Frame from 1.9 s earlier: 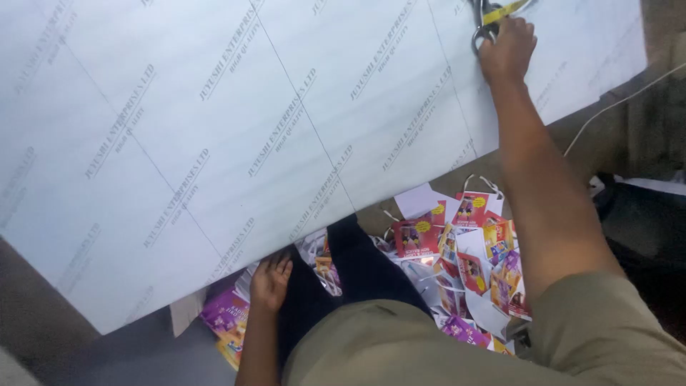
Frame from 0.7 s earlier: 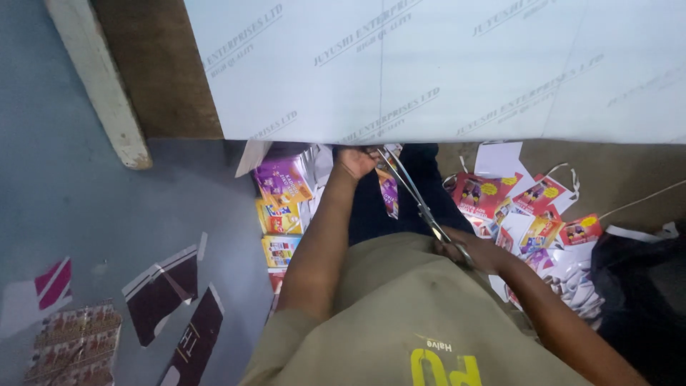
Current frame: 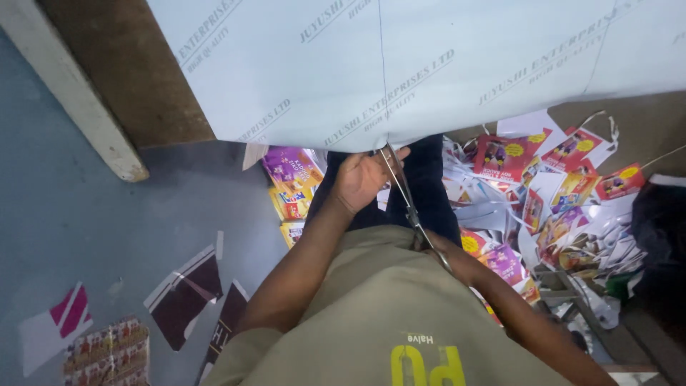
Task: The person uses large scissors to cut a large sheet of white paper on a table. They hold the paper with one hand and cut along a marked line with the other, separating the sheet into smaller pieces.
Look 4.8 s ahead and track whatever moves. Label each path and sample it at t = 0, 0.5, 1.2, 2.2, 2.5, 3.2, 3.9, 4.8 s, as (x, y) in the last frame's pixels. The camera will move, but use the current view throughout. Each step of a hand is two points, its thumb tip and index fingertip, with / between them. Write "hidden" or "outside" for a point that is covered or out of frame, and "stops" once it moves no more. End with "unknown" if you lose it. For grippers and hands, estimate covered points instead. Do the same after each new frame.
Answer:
large metal scissors: (413, 214) (398, 201) (396, 194) (392, 177) (392, 155) (389, 104) (388, 70) (379, 4)
large white printed paper sheet: (407, 64) (385, 78) (382, 78) (385, 69) (387, 65) (407, 51) (415, 38) outside
left hand: (364, 149)/(391, 147) (372, 165)/(393, 163) (375, 164)/(398, 160) (371, 160)/(390, 157) (371, 158)/(390, 157) (376, 160)/(386, 154) (374, 159)/(384, 156) (367, 146)/(369, 148)
right hand: (426, 242)/(412, 238) (392, 241)/(391, 230) (389, 228)/(390, 224) (384, 202)/(389, 204) (383, 188)/(388, 194) (381, 139)/(390, 153) (380, 108)/(390, 124) (371, 55)/(385, 76)

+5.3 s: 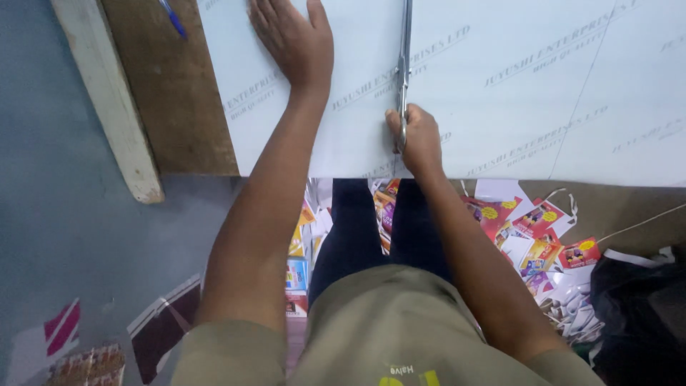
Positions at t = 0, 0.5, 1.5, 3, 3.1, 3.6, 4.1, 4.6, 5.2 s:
large metal scissors: (403, 71) (406, 32) outside outside outside outside outside outside (565, 254)
left hand: outside outside outside outside outside outside outside outside (492, 211)/(493, 204)
right hand: (389, 109)/(399, 129) (391, 75)/(402, 97) outside/(398, 2) outside outside outside outside (428, 22)/(437, 45) (567, 294)/(548, 284)

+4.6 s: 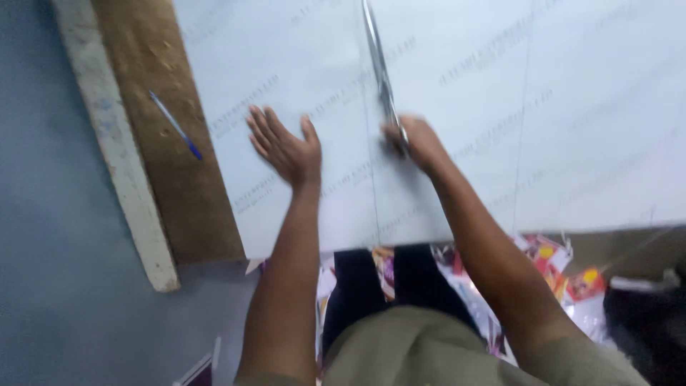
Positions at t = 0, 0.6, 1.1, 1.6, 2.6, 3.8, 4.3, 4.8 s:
large metal scissors: (386, 94) (540, 300) (555, 316) (532, 319) (508, 283) (507, 261) (510, 245) (512, 237)
large white printed paper sheet: (439, 120) (439, 120) (396, 172) (424, 187) (435, 195) (454, 194) (453, 189) (447, 183)
left hand: (306, 118)/(268, 111) (469, 266)/(470, 259) (454, 214)/(466, 211) (481, 238)/(498, 244) (491, 247)/(507, 252) (498, 248)/(507, 253) (493, 250)/(495, 253) (483, 252)/(485, 256)
right hand: (380, 134)/(391, 146) (549, 339)/(533, 330) (573, 358)/(560, 356) (548, 360)/(543, 354) (509, 320)/(510, 320) (504, 294)/(508, 301) (502, 275)/(506, 279) (505, 266)/(507, 275)

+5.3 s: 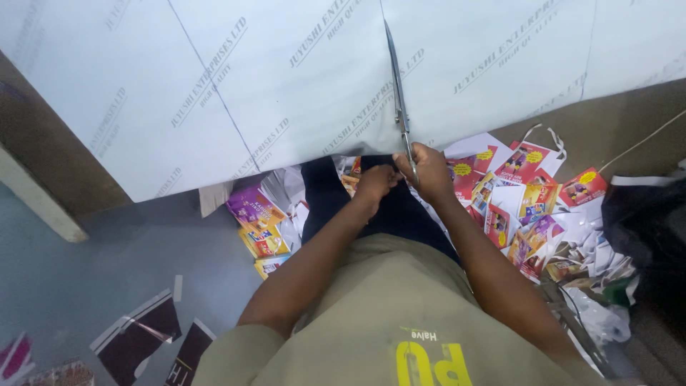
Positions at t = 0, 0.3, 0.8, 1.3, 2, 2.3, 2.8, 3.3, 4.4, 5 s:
large metal scissors: (402, 116) (401, 100) (403, 88) (395, 61) (387, 23) outside outside outside outside outside
left hand: (392, 170)/(397, 174) (333, 91)/(331, 106) outside outside outside outside outside stops
right hand: (395, 155)/(406, 166) (390, 138)/(404, 149) (394, 127)/(414, 142) (386, 102)/(395, 115) (375, 66)/(400, 87) (365, 34)/(397, 52) (364, 19)/(388, 42) outside/(379, 23) outside outside

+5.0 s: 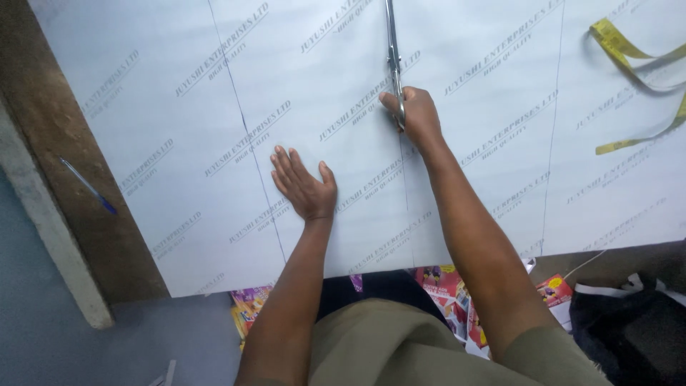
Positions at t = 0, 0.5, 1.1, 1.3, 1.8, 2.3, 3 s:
large metal scissors: (393, 58) (390, 29) outside outside outside outside (420, 256)
right hand: (382, 95)/(391, 110) (375, 63)/(400, 78) (370, 23)/(392, 37) outside/(385, 13) outside/(384, 1) outside (405, 278)/(415, 281)

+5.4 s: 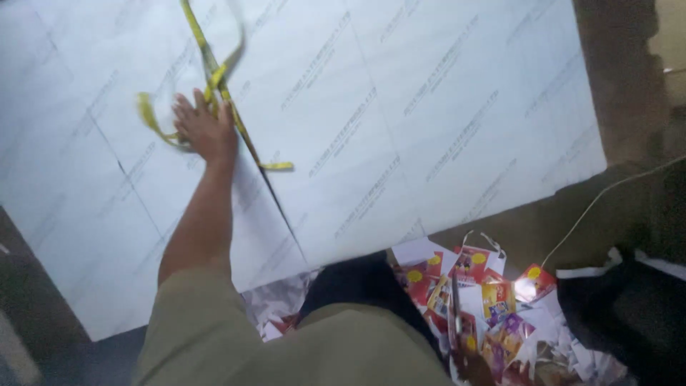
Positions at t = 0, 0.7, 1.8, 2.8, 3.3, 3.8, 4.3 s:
large metal scissors: (457, 322) (474, 287) (463, 285) (446, 268) (441, 256) (434, 241) (429, 225)
large white printed paper sheet: (300, 134) (300, 134) (357, 207) (356, 205) (354, 203) (355, 201) (351, 196)
yellow measuring tape: (212, 91) (291, 175) stops
left hand: (230, 101)/(201, 86) (381, 256)/(387, 253) (416, 242)/(429, 238) (414, 243)/(430, 240) (416, 245)/(427, 243) (416, 246)/(431, 242) (417, 246)/(424, 239)
right hand: (464, 346)/(463, 357) (476, 325)/(486, 324) (476, 325)/(478, 320) (450, 298)/(458, 304) (443, 288)/(453, 294) (432, 274)/(444, 284) (426, 251)/(433, 257)

